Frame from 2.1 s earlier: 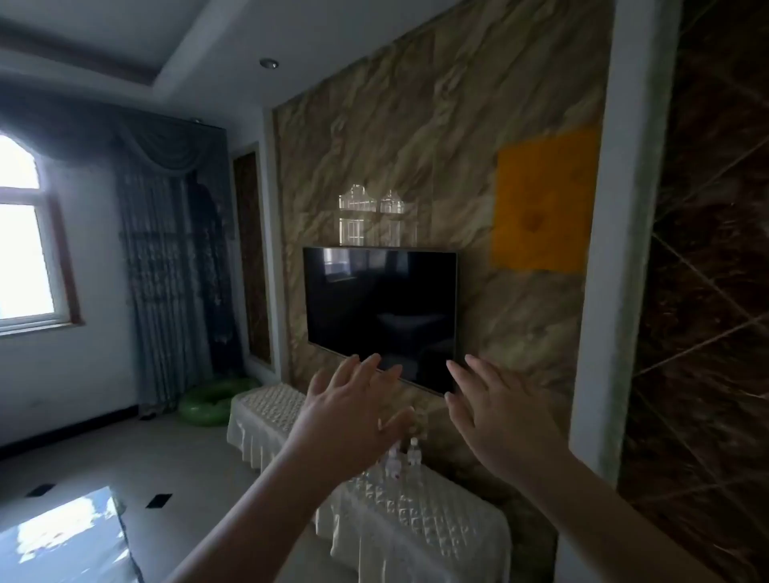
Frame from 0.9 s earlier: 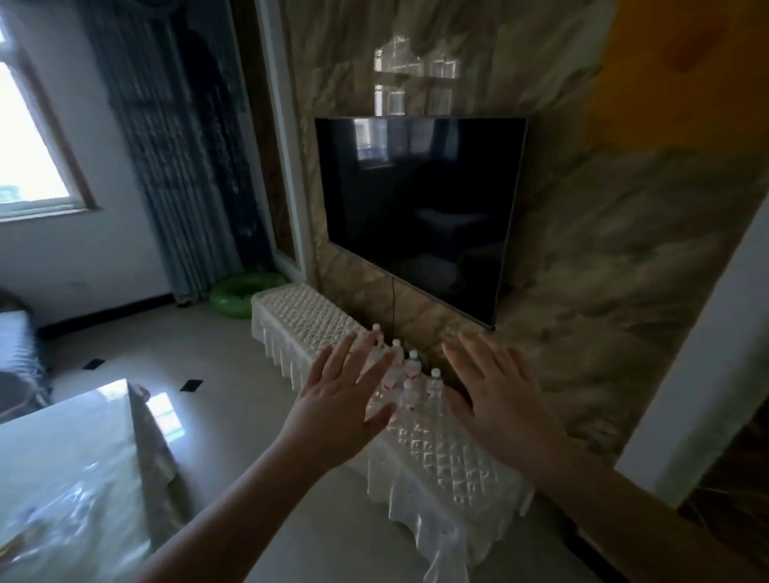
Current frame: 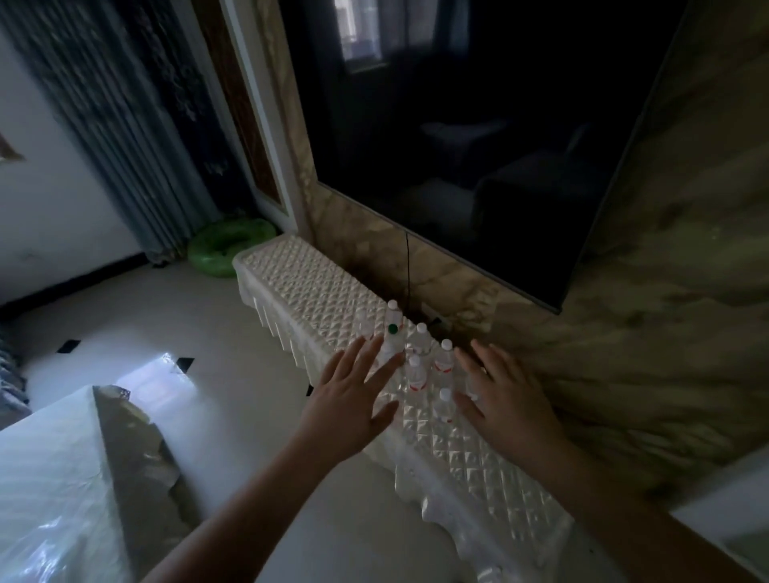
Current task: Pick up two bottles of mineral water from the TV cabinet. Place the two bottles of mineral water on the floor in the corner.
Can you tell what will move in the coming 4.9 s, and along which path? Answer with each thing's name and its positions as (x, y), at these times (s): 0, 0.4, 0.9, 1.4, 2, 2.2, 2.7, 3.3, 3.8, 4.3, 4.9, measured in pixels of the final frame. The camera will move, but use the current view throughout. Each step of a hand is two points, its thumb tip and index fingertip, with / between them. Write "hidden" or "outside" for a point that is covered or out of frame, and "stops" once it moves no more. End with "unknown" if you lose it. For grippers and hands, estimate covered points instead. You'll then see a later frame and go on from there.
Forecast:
clear water bottle with white cap: (416, 376) (416, 376) (416, 376) (412, 381) (407, 386) (406, 388) (397, 380) (385, 332) (315, 344) (153, 390) (97, 385)
clear water bottle with white cap: (445, 409) (445, 409) (445, 409) (445, 409) (445, 409) (443, 410) (436, 402) (445, 361) (385, 348) (226, 349) (141, 335)
left hand: (399, 401)/(398, 353) (404, 363)/(403, 328) (396, 326)/(407, 299) (413, 345)/(432, 329) (401, 368)/(419, 364) (403, 368)/(416, 368) (395, 354)/(403, 351) (381, 301)/(389, 291) (300, 315)/(303, 302) (122, 358)/(125, 345) (59, 354)/(48, 339)
right hand: (455, 389)/(461, 344) (443, 361)/(449, 326) (427, 345)/(442, 319) (433, 374)/(452, 350) (438, 401)/(440, 387) (438, 403)/(441, 388) (431, 387)/(433, 379) (432, 341)/(435, 326) (363, 331)/(365, 317) (201, 339)/(195, 325) (112, 313)/(108, 305)

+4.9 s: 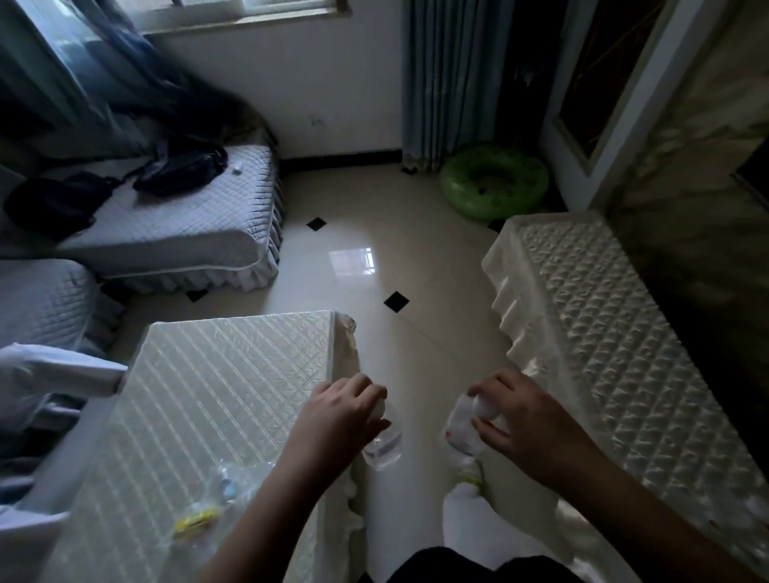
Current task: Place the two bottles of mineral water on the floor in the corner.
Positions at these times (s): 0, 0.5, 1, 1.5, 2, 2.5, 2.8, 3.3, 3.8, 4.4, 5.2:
clear water bottle with white cap: (382, 438) (417, 247) (361, 180) (340, 121) (355, 73) (306, 58) (300, 47) (315, 41) (315, 48) (325, 86) (344, 136)
clear water bottle with white cap: (469, 427) (465, 268) (398, 204) (377, 141) (381, 94) (335, 75) (330, 62) (340, 45) (337, 51) (344, 88) (352, 140)
left hand: (381, 436)/(377, 405) (411, 264)/(405, 245) (364, 187)/(361, 181) (345, 130)/(345, 126) (352, 92)/(351, 81) (311, 77)/(311, 66) (305, 64)/(305, 54) (317, 57)/(318, 52) (314, 70)/(317, 59) (326, 102)/(328, 98) (346, 145)/(345, 143)
right hand: (476, 425)/(470, 400) (469, 267)/(466, 254) (401, 198)/(396, 185) (381, 136)/(378, 126) (382, 98)/(378, 87) (339, 74)/(337, 68) (335, 67)/(333, 59) (345, 56)/(342, 46) (341, 62)/(340, 55) (347, 97)/(347, 95) (354, 143)/(355, 142)

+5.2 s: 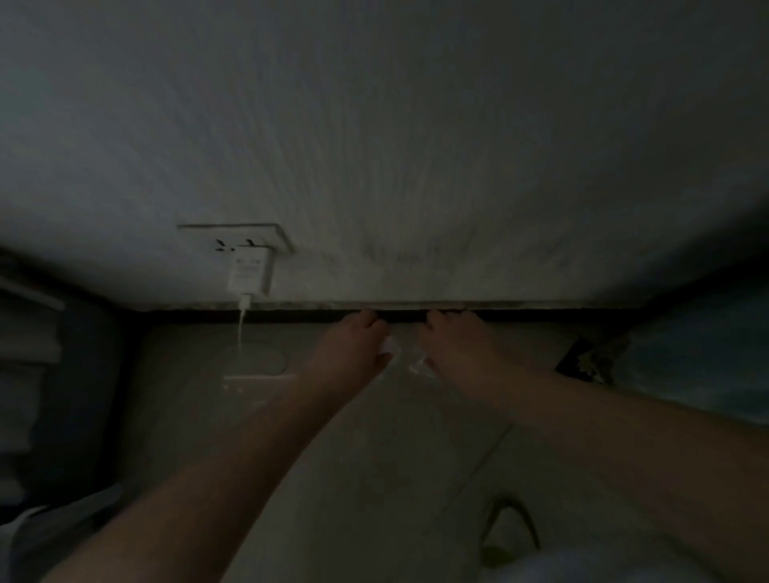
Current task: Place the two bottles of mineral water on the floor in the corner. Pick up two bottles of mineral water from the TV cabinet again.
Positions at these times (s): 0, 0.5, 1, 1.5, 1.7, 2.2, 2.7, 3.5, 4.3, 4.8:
clear water bottle with white cap: (388, 352) (378, 355) (389, 352) (401, 338) (401, 338) (401, 338) (401, 338) hidden hidden hidden
clear water bottle with white cap: (424, 358) (421, 352) (419, 352) (439, 333) (439, 333) (439, 333) hidden hidden hidden hidden
left hand: (387, 356)/(383, 334) (386, 343)/(384, 321) (388, 357)/(390, 317) (383, 408)/(363, 341) (348, 454)/(309, 342) unknown
right hand: (430, 356)/(430, 336) (440, 366)/(437, 340) (426, 346)/(415, 310) (472, 454)/(460, 373) (507, 496)/(475, 364) unknown

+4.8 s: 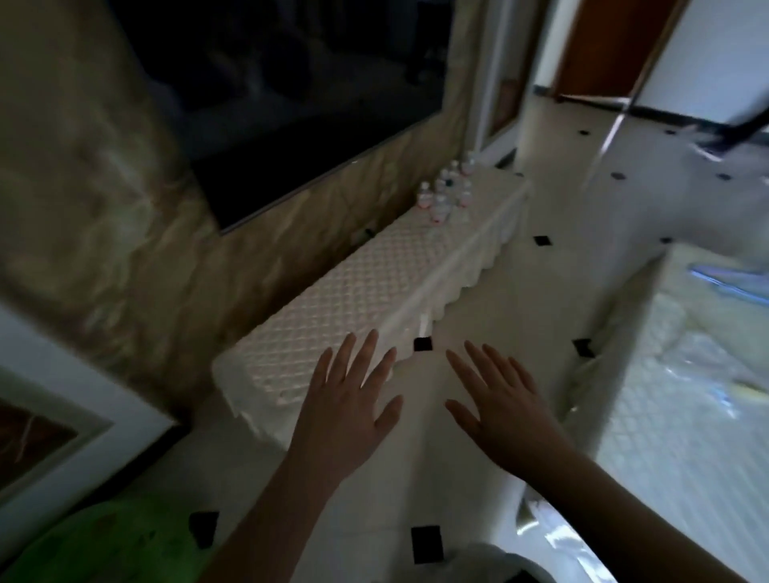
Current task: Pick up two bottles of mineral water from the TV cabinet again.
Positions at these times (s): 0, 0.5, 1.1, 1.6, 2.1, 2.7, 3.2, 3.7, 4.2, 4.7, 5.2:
left hand: (401, 395)/(391, 350) (518, 277)/(514, 250) (487, 210)/(483, 197) (506, 166)/(507, 156) (542, 132)/(540, 124) (498, 118)/(492, 114) (476, 113)/(467, 110) (471, 123)/(457, 123) (464, 146)/(451, 145) (459, 167)/(450, 165) (465, 157)/(461, 153)
right hand: (452, 396)/(451, 348) (555, 280)/(567, 253) (525, 211)/(532, 196) (540, 172)/(547, 161) (567, 139)/(570, 128) (528, 102)/(528, 92) (502, 96)/(498, 87) (486, 110)/(475, 101) (473, 134)/(460, 129) (473, 153)/(463, 154) (481, 142)/(475, 142)

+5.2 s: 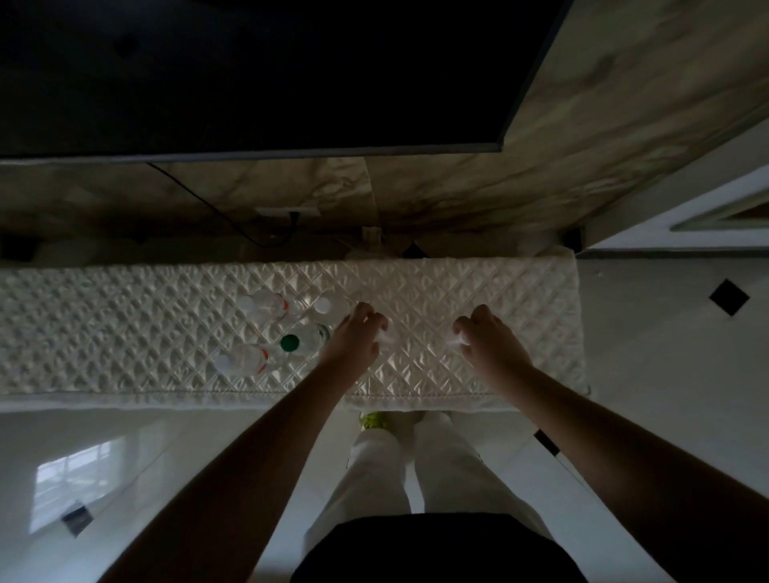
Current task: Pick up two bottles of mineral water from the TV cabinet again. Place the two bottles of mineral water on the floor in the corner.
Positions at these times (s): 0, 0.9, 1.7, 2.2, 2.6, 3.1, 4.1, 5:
clear water bottle with white cap: (383, 337) (273, 482) outside outside outside outside outside outside
clear water bottle with white cap: (458, 341) (377, 423) outside outside outside outside outside outside
left hand: (375, 345)/(383, 327) (259, 529)/(256, 501) outside outside outside outside outside outside
right hand: (464, 348)/(458, 329) (373, 473)/(353, 452) outside outside outside outside outside outside

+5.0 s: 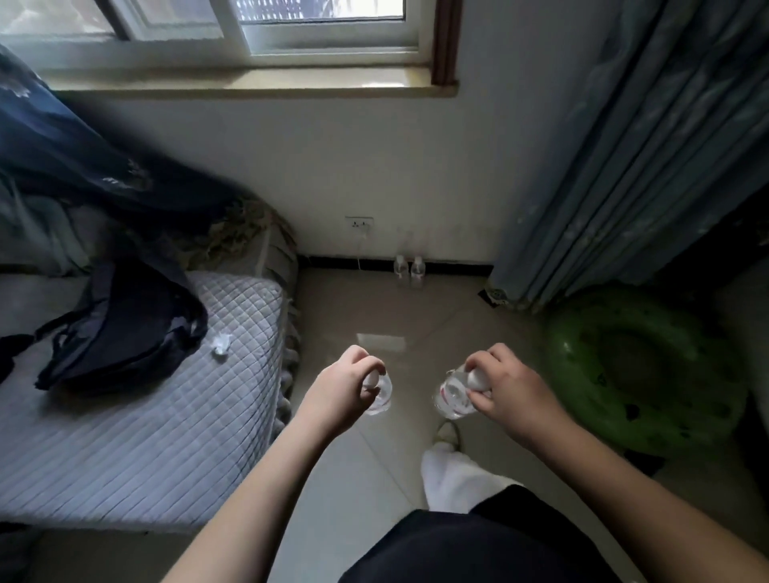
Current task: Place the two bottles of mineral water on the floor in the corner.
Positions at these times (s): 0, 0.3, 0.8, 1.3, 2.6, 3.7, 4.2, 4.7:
clear water bottle with white cap: (376, 392) (384, 313) (356, 247) (350, 223) (385, 276) (384, 264) (385, 263) (386, 255)
clear water bottle with white cap: (458, 394) (452, 325) (419, 254) (407, 235) (437, 272) stops
left hand: (370, 390)/(381, 374) (369, 314)/(383, 300) (347, 248)/(357, 238) (344, 231)/(350, 220) (382, 278)/(385, 270) (386, 264)/(384, 255) (384, 252)/(385, 250) (381, 257)/(381, 253)
right hand: (469, 390)/(467, 371) (454, 314)/(450, 301) (421, 244)/(418, 234) (407, 225)/(409, 220) (437, 269)/(438, 263) (435, 265)/(438, 259) (435, 257)/(438, 258) (436, 254)/(442, 261)

